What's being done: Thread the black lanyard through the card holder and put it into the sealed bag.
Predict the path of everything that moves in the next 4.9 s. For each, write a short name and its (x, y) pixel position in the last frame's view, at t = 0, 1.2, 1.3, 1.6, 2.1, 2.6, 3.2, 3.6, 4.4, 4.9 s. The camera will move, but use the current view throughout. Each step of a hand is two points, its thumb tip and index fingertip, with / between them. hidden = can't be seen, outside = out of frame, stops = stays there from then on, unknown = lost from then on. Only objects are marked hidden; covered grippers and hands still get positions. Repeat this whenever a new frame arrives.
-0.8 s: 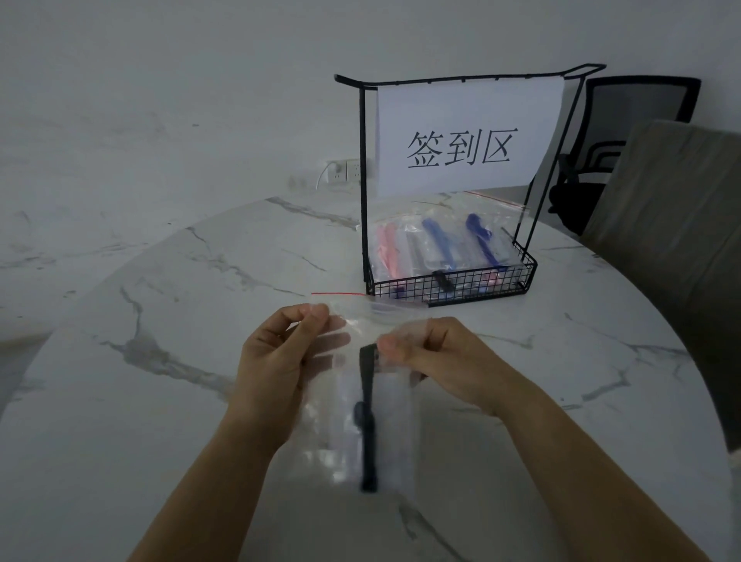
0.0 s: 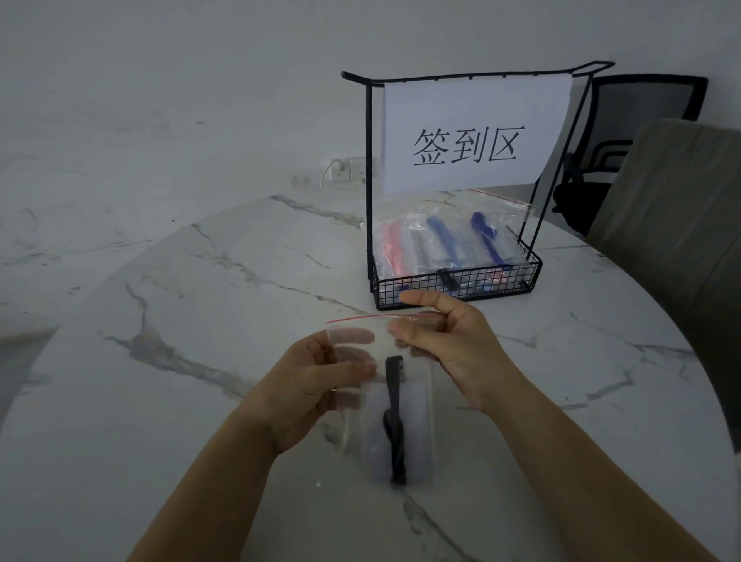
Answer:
clear zip bag with black lanyard and card holder: (388, 406) (399, 417) (400, 418) (405, 424) (404, 426) (394, 420) (393, 417) (386, 410) (380, 401) (373, 389)
left hand: (372, 370)/(377, 340) (363, 333)/(370, 332) (366, 335)/(373, 334) (370, 342)/(379, 338) (367, 340)/(375, 339) (357, 333)/(366, 336) (353, 328)/(365, 332) (339, 321)/(355, 328) (332, 320)/(347, 323) (319, 310)/(333, 311)
right hand: (392, 328)/(396, 296) (385, 337)/(380, 328) (387, 340)/(382, 332) (382, 343)/(380, 341) (388, 347)/(389, 346) (388, 345)/(387, 343) (396, 342)/(394, 340) (397, 338)/(394, 340) (423, 330)/(426, 334) (400, 363)/(395, 342)

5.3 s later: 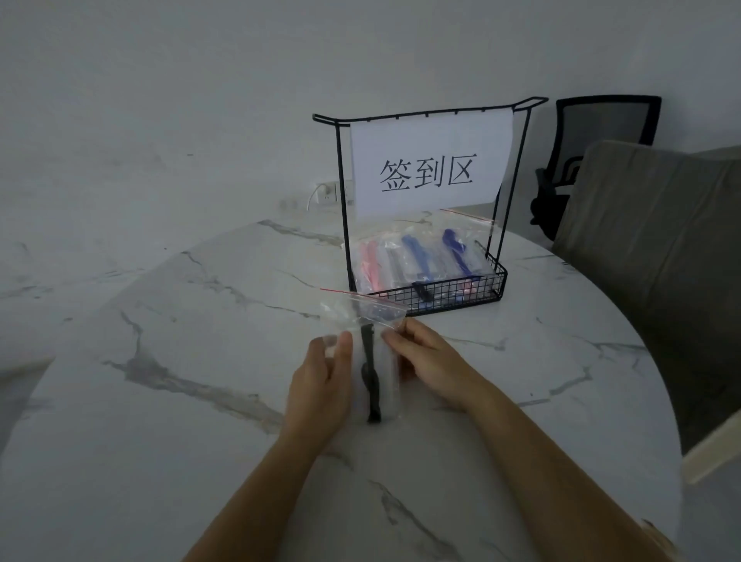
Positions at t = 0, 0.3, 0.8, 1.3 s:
clear zip bag with black lanyard and card holder: (366, 363) (364, 375) (416, 352) (452, 236)
left hand: (345, 331)/(342, 341) (336, 345)/(344, 368) (389, 326)/(385, 350) (374, 332)/(365, 300)
right hand: (384, 333)/(382, 347) (381, 324)/(379, 343) (435, 308)/(434, 325) (466, 207)/(468, 210)

